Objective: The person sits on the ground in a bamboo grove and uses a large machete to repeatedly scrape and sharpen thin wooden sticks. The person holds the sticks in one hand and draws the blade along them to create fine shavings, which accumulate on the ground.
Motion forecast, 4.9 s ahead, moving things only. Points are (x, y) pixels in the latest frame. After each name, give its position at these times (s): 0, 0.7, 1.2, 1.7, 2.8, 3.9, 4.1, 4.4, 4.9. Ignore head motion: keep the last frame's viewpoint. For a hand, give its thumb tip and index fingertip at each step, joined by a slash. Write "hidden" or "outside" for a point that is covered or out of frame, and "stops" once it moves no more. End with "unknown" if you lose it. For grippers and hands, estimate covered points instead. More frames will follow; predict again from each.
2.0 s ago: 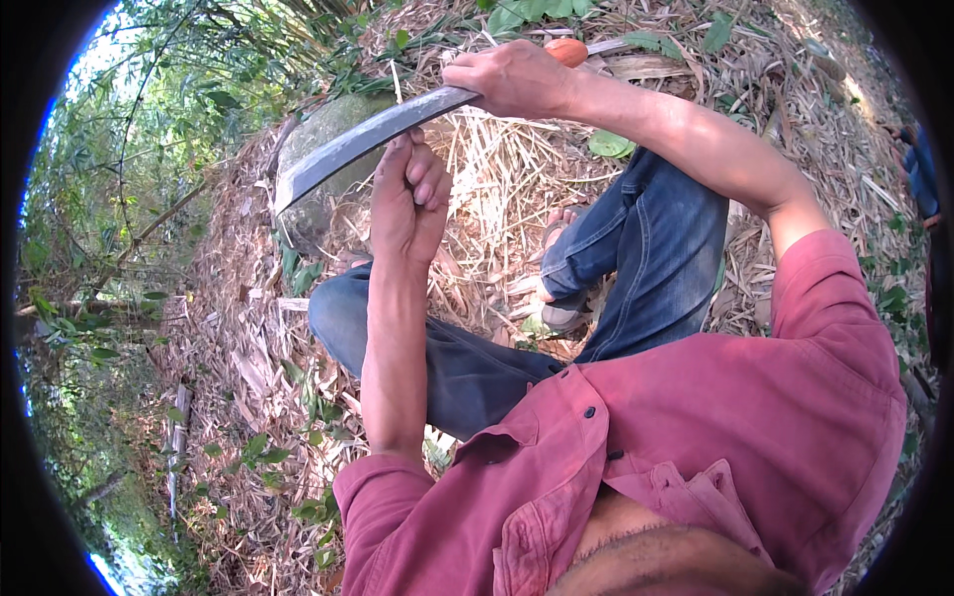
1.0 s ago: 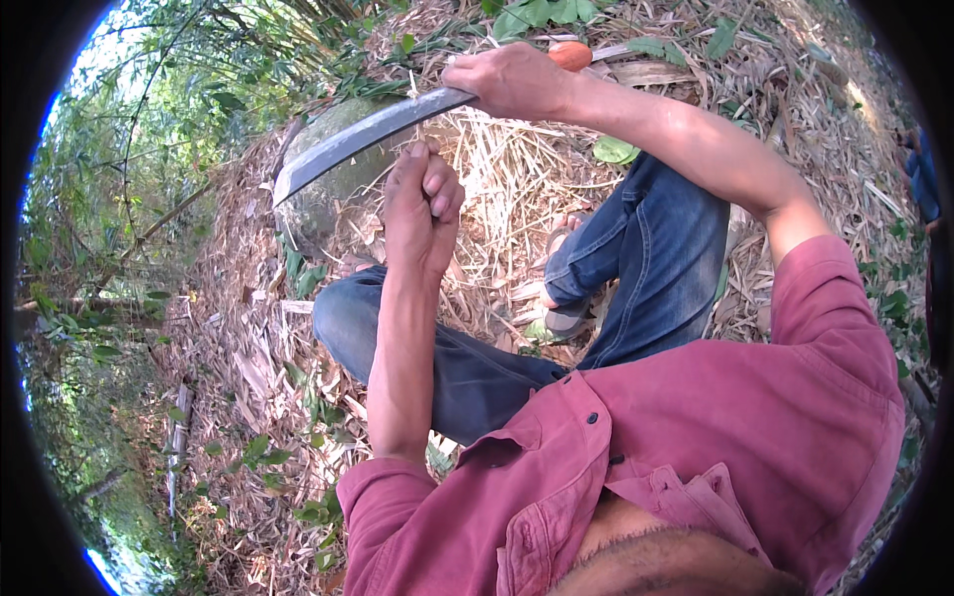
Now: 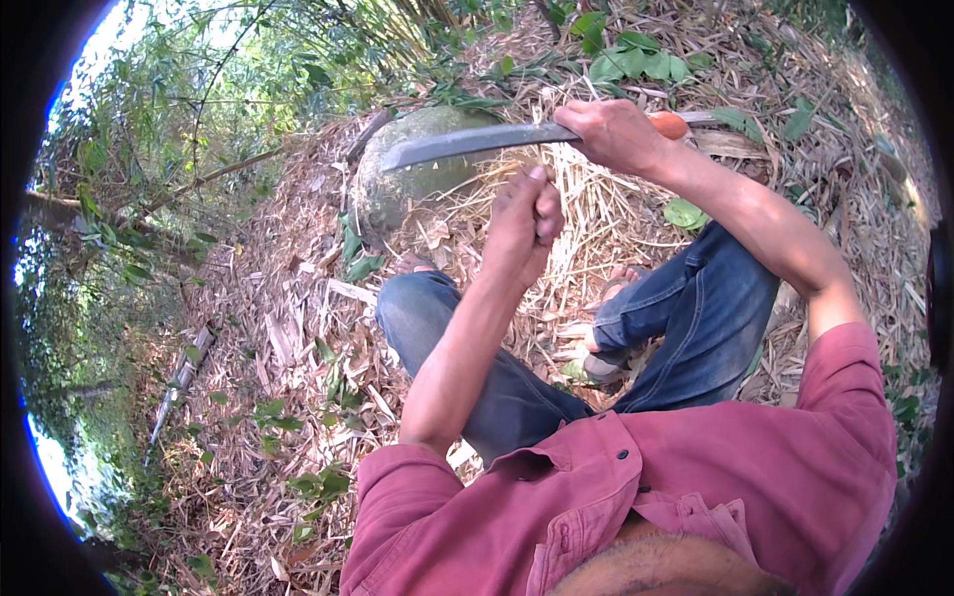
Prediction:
machete with orange handle: (525, 134) (535, 125) (533, 135) (524, 166) (539, 136) (530, 142) (526, 151) (524, 151) (521, 157)
thin wooden stick: (538, 156) (529, 160) (543, 162) (532, 154) (530, 163) (530, 162) (525, 166) (521, 165) (522, 173)
left hand: (536, 171)/(549, 178) (526, 171)/(542, 179) (542, 178)/(555, 187) (536, 175)/(546, 179) (527, 177)/(541, 184) (527, 178)/(543, 184) (520, 176)/(536, 181) stops
right hand: (569, 135)/(570, 124) (579, 131)/(584, 122) (572, 136)/(577, 126) (562, 162)/(562, 146) (570, 144)/(575, 133) (564, 151)/(575, 139) (563, 159)/(572, 145) stops

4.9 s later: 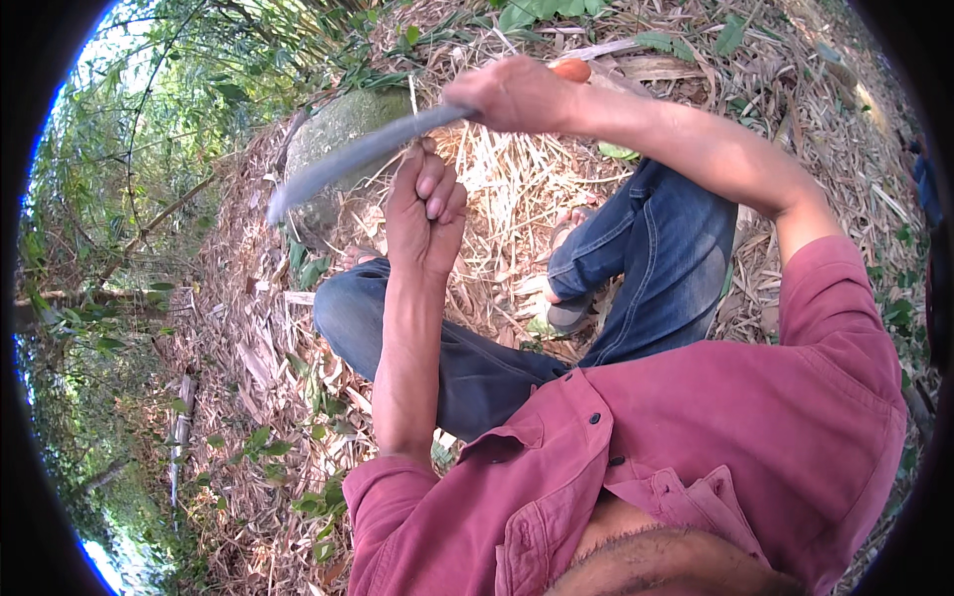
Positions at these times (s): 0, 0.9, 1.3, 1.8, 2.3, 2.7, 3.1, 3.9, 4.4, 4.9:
machete with orange handle: (419, 124) (423, 118) (418, 117) (419, 106) (431, 98) (420, 111) (424, 94) (417, 129) (432, 79) (427, 132)
thin wooden stick: (417, 140) (413, 140) (416, 134) (422, 130) (431, 130) (426, 131) (429, 128) (428, 110) (417, 134) (411, 124)
left hand: (411, 145)/(427, 145) (412, 149)/(427, 147) (410, 146)/(428, 146) (417, 150)/(435, 150) (421, 148)/(441, 150) (424, 151)/(442, 152) (429, 151)/(447, 151) (433, 147)/(445, 135) (418, 152)/(431, 130) (422, 155)/(436, 145)
right hand: (459, 112)/(464, 99) (460, 111)/(464, 97) (450, 101)/(466, 93) (460, 97)/(470, 86) (460, 98)/(469, 88) (459, 102)/(470, 93) (458, 92)/(473, 83) (463, 119)/(463, 99) (473, 81)/(479, 69) (469, 120)/(468, 101)

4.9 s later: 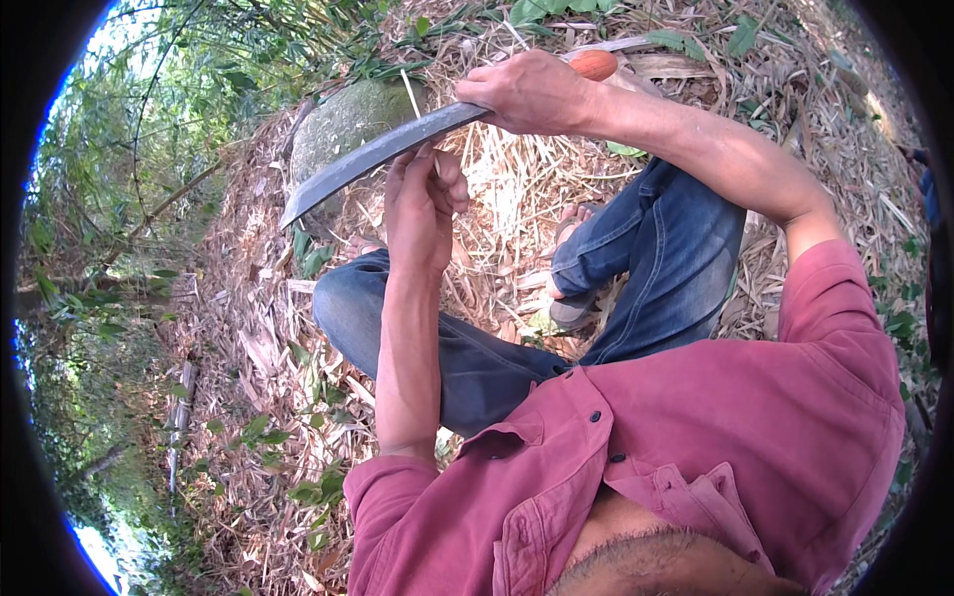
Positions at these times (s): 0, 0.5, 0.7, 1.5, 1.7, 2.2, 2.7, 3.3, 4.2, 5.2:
machete with orange handle: (434, 124) (433, 122) (435, 116) (437, 101) (440, 114) (439, 126) (438, 114) (432, 119) (408, 126) (395, 140)
thin wooden stick: (417, 115) (427, 107) (423, 103) (418, 129) (434, 139) (417, 116) (411, 109) (407, 113) (398, 111) (379, 131)
left hand: (428, 146)/(442, 137) (424, 145)/(428, 144) (419, 147)/(424, 145) (419, 141)/(425, 123) (431, 139)/(434, 134) (422, 143)/(426, 152) (419, 143)/(421, 150) (411, 140)/(415, 148) (407, 138)/(408, 133) (388, 146)/(395, 150)
right hand: (477, 112)/(476, 93) (475, 107)/(475, 93) (479, 96)/(476, 86) (481, 91)/(481, 75) (482, 97)/(479, 83) (478, 104)/(472, 91) (482, 88)/(475, 77) (472, 100)/(466, 87) (439, 102)/(433, 93) (430, 125)/(429, 106)

